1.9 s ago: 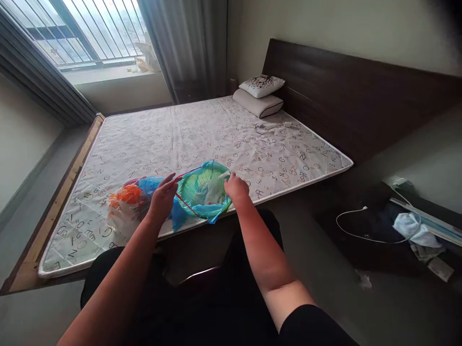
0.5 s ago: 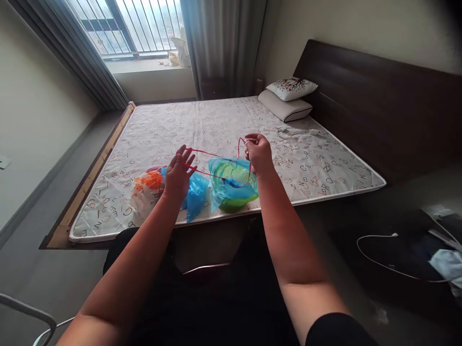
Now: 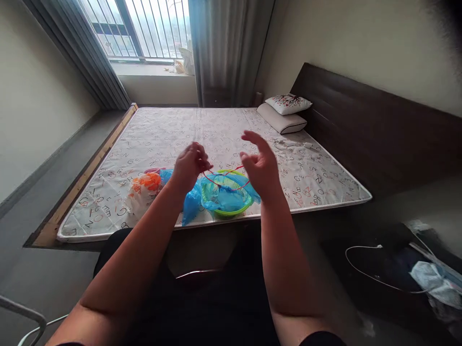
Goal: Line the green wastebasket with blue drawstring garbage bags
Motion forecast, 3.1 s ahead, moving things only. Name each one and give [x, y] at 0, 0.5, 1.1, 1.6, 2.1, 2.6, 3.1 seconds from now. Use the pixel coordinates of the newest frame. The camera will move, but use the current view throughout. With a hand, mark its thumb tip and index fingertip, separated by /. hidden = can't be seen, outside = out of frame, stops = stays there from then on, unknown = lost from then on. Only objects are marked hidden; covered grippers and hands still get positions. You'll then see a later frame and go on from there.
blue garbage bag with red drawstring: [227, 195] [224, 206] [230, 202] [233, 204] [228, 198] [230, 196] [227, 202]
left hand: [196, 136]/[205, 148] [216, 160]/[218, 189] [229, 206]/[237, 204] [232, 202]/[227, 210] [211, 188]/[210, 194] [213, 193]/[211, 204] [214, 194]/[209, 205]
right hand: [243, 155]/[242, 136] [222, 188]/[214, 184] [252, 165]/[256, 167] [252, 171]/[256, 169] [224, 211]/[222, 209] [214, 210]/[215, 202] [225, 206]/[225, 205]

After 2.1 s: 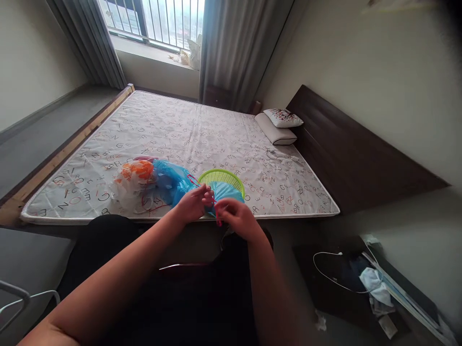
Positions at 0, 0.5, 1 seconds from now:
left hand: [209, 184]/[208, 190] [213, 189]/[209, 199] [212, 190]/[205, 200]
right hand: [221, 207]/[219, 205] [211, 205]/[211, 198] [221, 202]/[220, 202]

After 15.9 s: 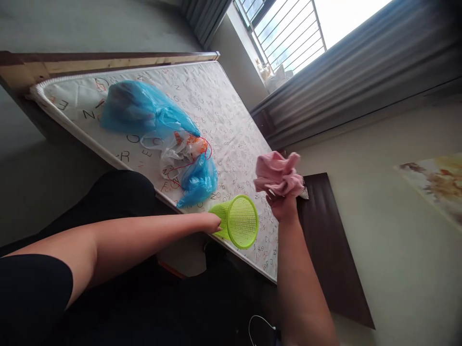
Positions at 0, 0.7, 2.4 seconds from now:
empty blue garbage bag: [198, 181] [203, 181] [208, 260]
pink cloth: [278, 175] [227, 181] [227, 181]
left hand: [220, 232]/[215, 232] [199, 177]/[194, 177] [217, 244]/[205, 240]
right hand: [279, 185]/[271, 185] [248, 283]/[251, 278] [226, 260]/[223, 259]

